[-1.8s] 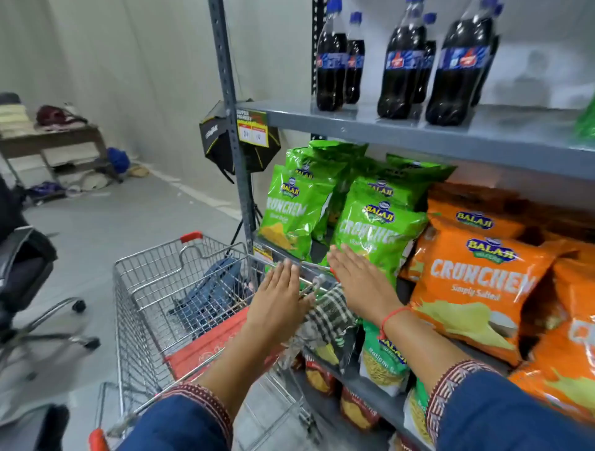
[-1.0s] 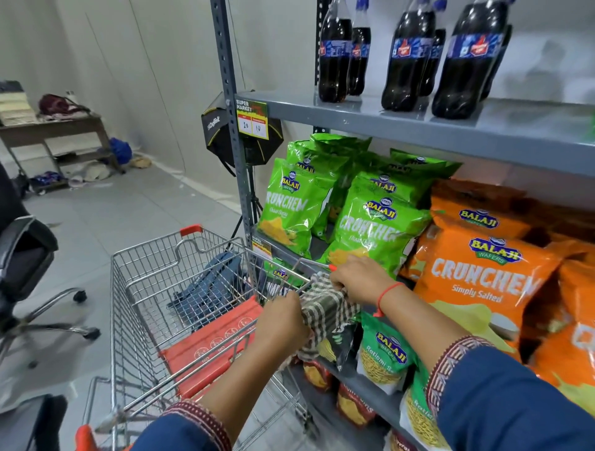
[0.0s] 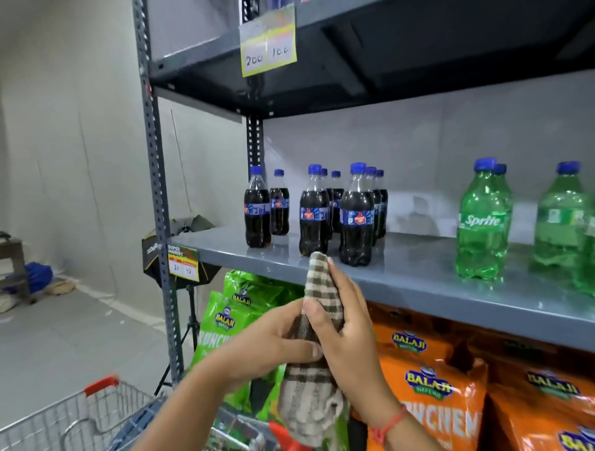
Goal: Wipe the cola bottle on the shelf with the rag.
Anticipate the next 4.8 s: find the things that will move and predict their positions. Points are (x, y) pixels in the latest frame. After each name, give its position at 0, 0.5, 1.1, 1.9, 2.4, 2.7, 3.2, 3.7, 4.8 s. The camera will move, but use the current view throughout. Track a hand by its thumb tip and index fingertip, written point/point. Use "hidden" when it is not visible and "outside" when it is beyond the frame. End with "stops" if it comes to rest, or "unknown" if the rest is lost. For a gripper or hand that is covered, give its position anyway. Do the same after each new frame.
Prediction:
checkered rag: (312, 358) (290, 227) (295, 234) (313, 262) (312, 251) (311, 259) (312, 244) (304, 242) (323, 227)
left hand: (324, 354)/(341, 324) (284, 153)/(295, 158) (323, 163)/(329, 168) (323, 165)/(331, 168) (323, 165)/(331, 168) (323, 164)/(331, 167) (323, 164)/(332, 168) (322, 163)/(331, 167) (374, 136)/(354, 160)
right hand: (306, 303)/(318, 259) (285, 200)/(299, 164) (299, 222)/(310, 188) (298, 236)/(279, 229) (289, 219)/(284, 222) (301, 249)/(300, 241) (309, 231)/(296, 228) (295, 243)/(303, 220) (347, 249)/(324, 248)

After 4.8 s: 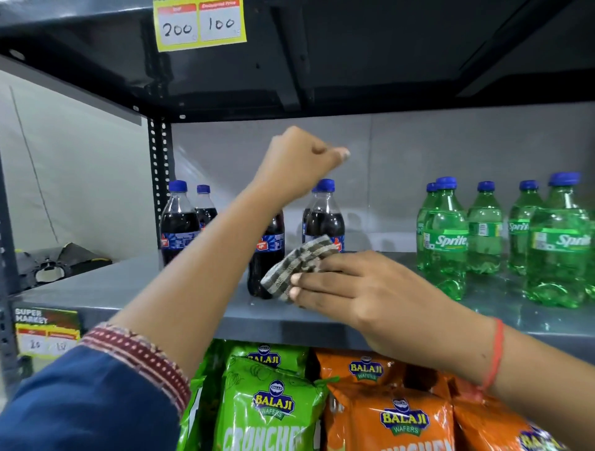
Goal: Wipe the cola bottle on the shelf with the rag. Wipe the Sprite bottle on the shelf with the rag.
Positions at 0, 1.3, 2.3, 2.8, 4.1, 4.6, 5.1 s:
checkered rag: (302, 265) (303, 258) (302, 255) (311, 265) (425, 271) (427, 253) (425, 251)
left hand: (346, 147)/(320, 175) (335, 179)/(338, 182) (334, 180)/(340, 183) (333, 180)/(339, 184) (458, 176)/(466, 180) stops
right hand: (331, 291)/(296, 290) (326, 281)/(301, 255) (326, 287)/(301, 255) (340, 272)/(313, 271) (455, 296)/(428, 269) (453, 279)/(427, 244) (455, 277)/(429, 245)

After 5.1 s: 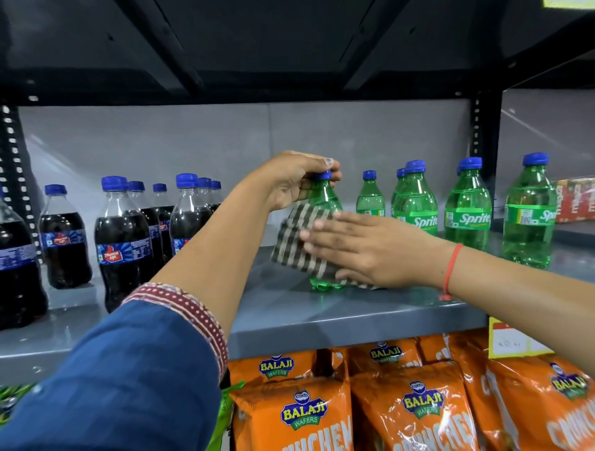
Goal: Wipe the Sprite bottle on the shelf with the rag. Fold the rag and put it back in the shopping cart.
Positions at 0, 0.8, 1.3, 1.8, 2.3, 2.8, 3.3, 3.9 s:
checkered rag: (305, 244) (317, 263) (373, 258) (322, 330) hidden hidden hidden outside
left hand: (332, 166)/(340, 170) (334, 167)/(341, 171) (355, 133)/(364, 177) (245, 293)/(257, 267) unknown
right hand: (332, 266)/(308, 236) (364, 276)/(327, 277) (402, 237)/(352, 180) (362, 288)/(353, 268) outside outside outside outside

